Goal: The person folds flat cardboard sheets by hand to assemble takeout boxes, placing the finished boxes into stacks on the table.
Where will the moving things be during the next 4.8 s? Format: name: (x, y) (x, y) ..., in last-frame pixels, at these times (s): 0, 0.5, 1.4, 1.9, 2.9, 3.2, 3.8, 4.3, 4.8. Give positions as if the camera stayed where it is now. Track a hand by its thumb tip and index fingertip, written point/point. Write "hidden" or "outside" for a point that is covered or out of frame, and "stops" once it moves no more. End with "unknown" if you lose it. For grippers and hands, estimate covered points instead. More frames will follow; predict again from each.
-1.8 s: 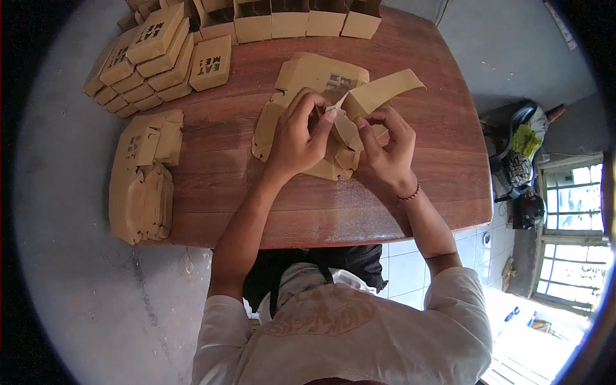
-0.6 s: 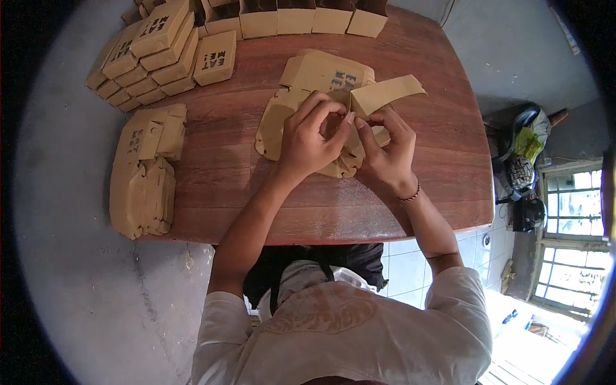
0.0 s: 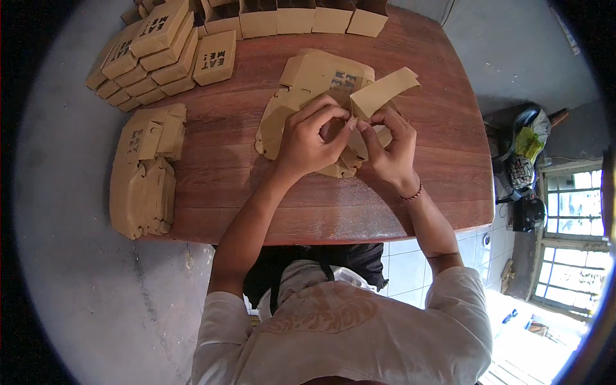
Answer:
brown cardboard takeout box: (362, 116) (362, 116) (363, 116) (360, 119) (363, 125) (360, 128) (347, 131) (318, 113) (319, 115)
left hand: (351, 122)/(345, 118) (350, 124)/(343, 117) (345, 120)/(337, 118) (344, 122)/(333, 122) (348, 128)/(341, 94) (337, 127)/(337, 91) (314, 106)/(324, 70) (270, 91)/(264, 60) (267, 85)/(260, 66)
right hand: (364, 124)/(369, 122) (362, 126)/(367, 123) (359, 127)/(357, 121) (352, 127)/(353, 123) (356, 131)/(356, 120) (351, 129)/(350, 123) (339, 145)/(336, 137) (356, 134)/(373, 119) (378, 111)/(383, 105)

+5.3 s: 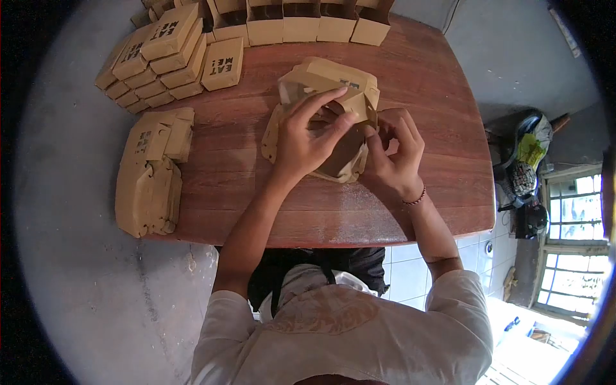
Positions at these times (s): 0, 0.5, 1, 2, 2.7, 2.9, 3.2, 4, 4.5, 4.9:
brown cardboard takeout box: (329, 120) (329, 118) (329, 117) (326, 115) (321, 119) (321, 119) (321, 118) (319, 112) (321, 109) (339, 103)
left hand: (350, 115)/(345, 89) (349, 120)/(340, 111) (354, 126)/(342, 114) (350, 126)/(341, 118) (347, 125)/(336, 123) (345, 127)/(343, 126) (345, 125)/(349, 124) (353, 142)/(363, 129) (356, 134)/(360, 111) (343, 126)/(348, 100)
right hand: (371, 128)/(375, 118) (371, 127)/(376, 123) (364, 134)/(370, 128) (352, 138)/(370, 129) (356, 134)/(363, 108) (357, 133)/(363, 108) (359, 133)/(365, 107) (360, 128)/(366, 105) (363, 122)/(371, 98) (383, 111)/(388, 90)

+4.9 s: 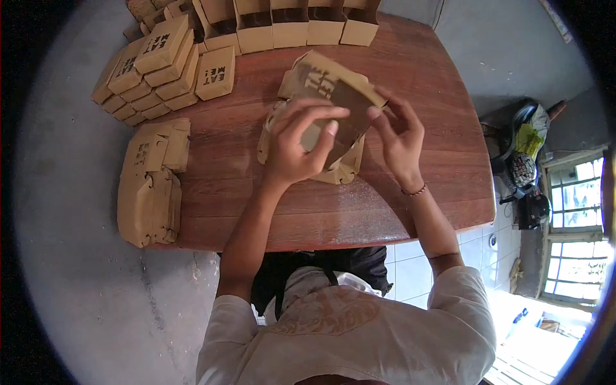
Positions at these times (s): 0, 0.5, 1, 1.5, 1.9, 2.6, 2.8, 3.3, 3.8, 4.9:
brown cardboard takeout box: (329, 106) (330, 89) (317, 93) (313, 99) (310, 105) (305, 113) (328, 106) (334, 113) (318, 98) (253, 57)
left hand: (333, 128)/(336, 103) (269, 97)/(276, 77) (263, 96)/(275, 79) (284, 99)/(274, 81) (288, 95)/(273, 80) (272, 110)/(277, 97) (287, 110)/(286, 95) (319, 108)/(305, 82) (323, 115)/(312, 82) (293, 105)/(272, 97)
right hand: (373, 110)/(377, 90) (405, 105)/(405, 87) (367, 135)/(384, 102) (351, 145)/(367, 116) (345, 151)/(360, 125) (324, 164)/(337, 119) (335, 148)/(364, 100) (355, 140)/(365, 95) (364, 109)/(363, 89) (255, 50)/(269, 47)

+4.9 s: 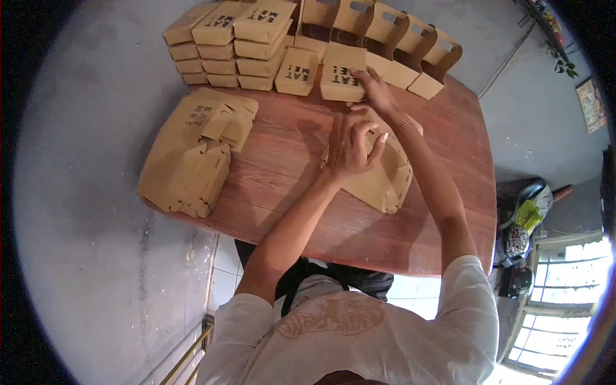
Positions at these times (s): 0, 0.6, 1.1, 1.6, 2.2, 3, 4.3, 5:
brown cardboard takeout box: (343, 73) (301, 58) stops
flat cardboard box blank: (375, 168) (375, 168) (375, 168) (378, 150) (392, 153) (388, 152) (413, 139) (484, 136)
left hand: (383, 135)/(373, 122) (382, 133)/(372, 118) (383, 135)/(372, 117) (373, 218)/(389, 169) (370, 217)/(391, 179) unknown
right hand: (354, 70)/(359, 70) (306, 53)/(317, 55) (305, 46)/(329, 74) (423, 126)/(425, 127) (429, 153)/(428, 152) (426, 153)/(427, 151) (416, 166)/(424, 147) (483, 152)/(474, 150)

